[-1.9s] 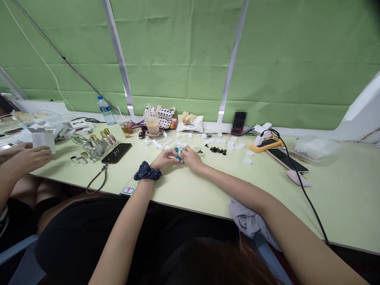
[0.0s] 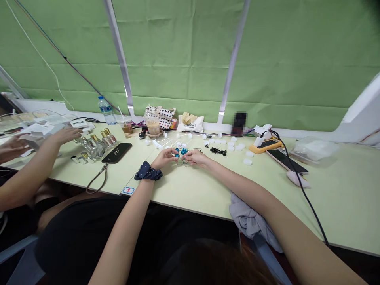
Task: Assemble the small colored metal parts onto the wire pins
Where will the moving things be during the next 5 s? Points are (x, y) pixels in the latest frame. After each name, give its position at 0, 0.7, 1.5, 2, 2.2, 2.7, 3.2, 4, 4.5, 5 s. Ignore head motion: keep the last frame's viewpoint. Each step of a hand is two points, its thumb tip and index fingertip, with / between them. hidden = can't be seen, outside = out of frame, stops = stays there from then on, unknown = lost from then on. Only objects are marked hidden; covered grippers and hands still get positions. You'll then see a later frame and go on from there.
blue metal part with wire pin: (177, 155) (173, 152) (174, 152) (169, 159) (168, 164) (181, 167) (184, 169) stops
left hand: (179, 159)/(178, 154) (175, 151)/(173, 150) (174, 151)/(173, 150) (170, 158)/(169, 156) (167, 163)/(168, 162) (181, 170)/(180, 165) (183, 171)/(181, 168) (186, 174)/(182, 170) stops
right hand: (182, 158)/(182, 159) (203, 155)/(201, 154) (212, 148)/(212, 147) (209, 147)/(206, 148) (207, 147)/(205, 147) (184, 167)/(184, 168) (183, 173)/(187, 169) (185, 177)/(187, 173) (183, 177)/(187, 173) (182, 179)/(186, 173)

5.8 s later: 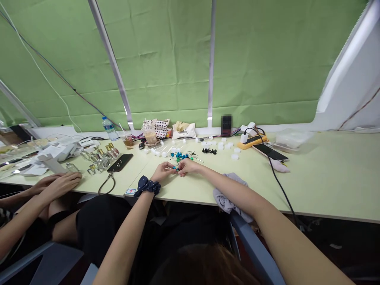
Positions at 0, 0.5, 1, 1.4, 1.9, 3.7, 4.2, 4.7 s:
blue metal part with wire pin: (176, 168) (176, 168) (176, 167) (174, 165) (177, 154) (174, 153) stops
small black screw cap: hidden hidden hidden (177, 166) (179, 154) stops
left hand: (176, 170)/(174, 167) (176, 170)/(174, 167) (176, 169)/(174, 166) (175, 166)/(173, 165) (178, 154)/(174, 154) (174, 154)/(173, 151) (174, 157)/(171, 155) (174, 153)/(171, 153)
right hand: (178, 174)/(179, 169) (176, 174)/(179, 169) (176, 172)/(179, 168) (175, 169)/(178, 167) (178, 150)/(181, 157) (177, 150)/(178, 158) (176, 150)/(175, 157) (177, 148)/(177, 155)

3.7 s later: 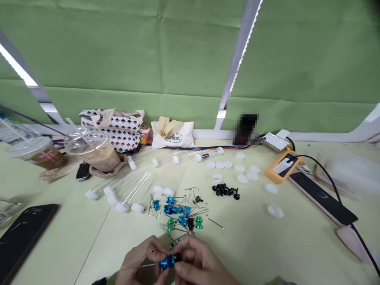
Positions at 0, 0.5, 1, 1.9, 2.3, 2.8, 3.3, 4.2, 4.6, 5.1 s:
blue metal part with wire pin: (167, 262) (168, 279) (166, 268) (167, 270) (163, 268) (162, 266) (164, 276) (168, 284) outside outside
small black screw cap: (178, 259) (180, 282) (176, 269) (178, 278) (176, 271) (174, 269) (178, 276) (179, 284) outside outside
left hand: (166, 268)/(164, 267) outside/(160, 279) (167, 273)/(159, 270) (168, 274)/(158, 269) (166, 277)/(156, 266) (164, 278)/(154, 267) outside/(156, 276) outside outside outside
right hand: (178, 262)/(177, 258) (175, 258)/(171, 265) (177, 254)/(174, 258) (178, 268)/(173, 253) outside/(172, 272) outside/(171, 259) outside/(181, 272) outside/(183, 250) outside/(181, 250) (186, 282)/(182, 251)

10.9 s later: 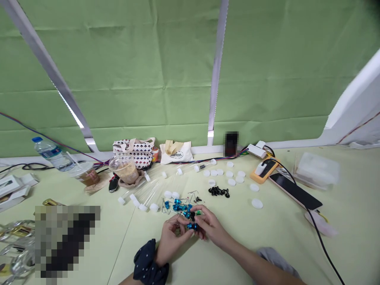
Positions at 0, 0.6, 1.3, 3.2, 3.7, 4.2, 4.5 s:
blue metal part with wire pin: (192, 226) (190, 225) (191, 222) (196, 223) (195, 224) (209, 215) (200, 216)
right hand: (195, 217)/(192, 214) (194, 223)/(191, 214) (192, 227)/(191, 217) (198, 217)/(195, 215) (197, 220)/(192, 220) (203, 215)/(198, 212) (204, 210)/(202, 213)

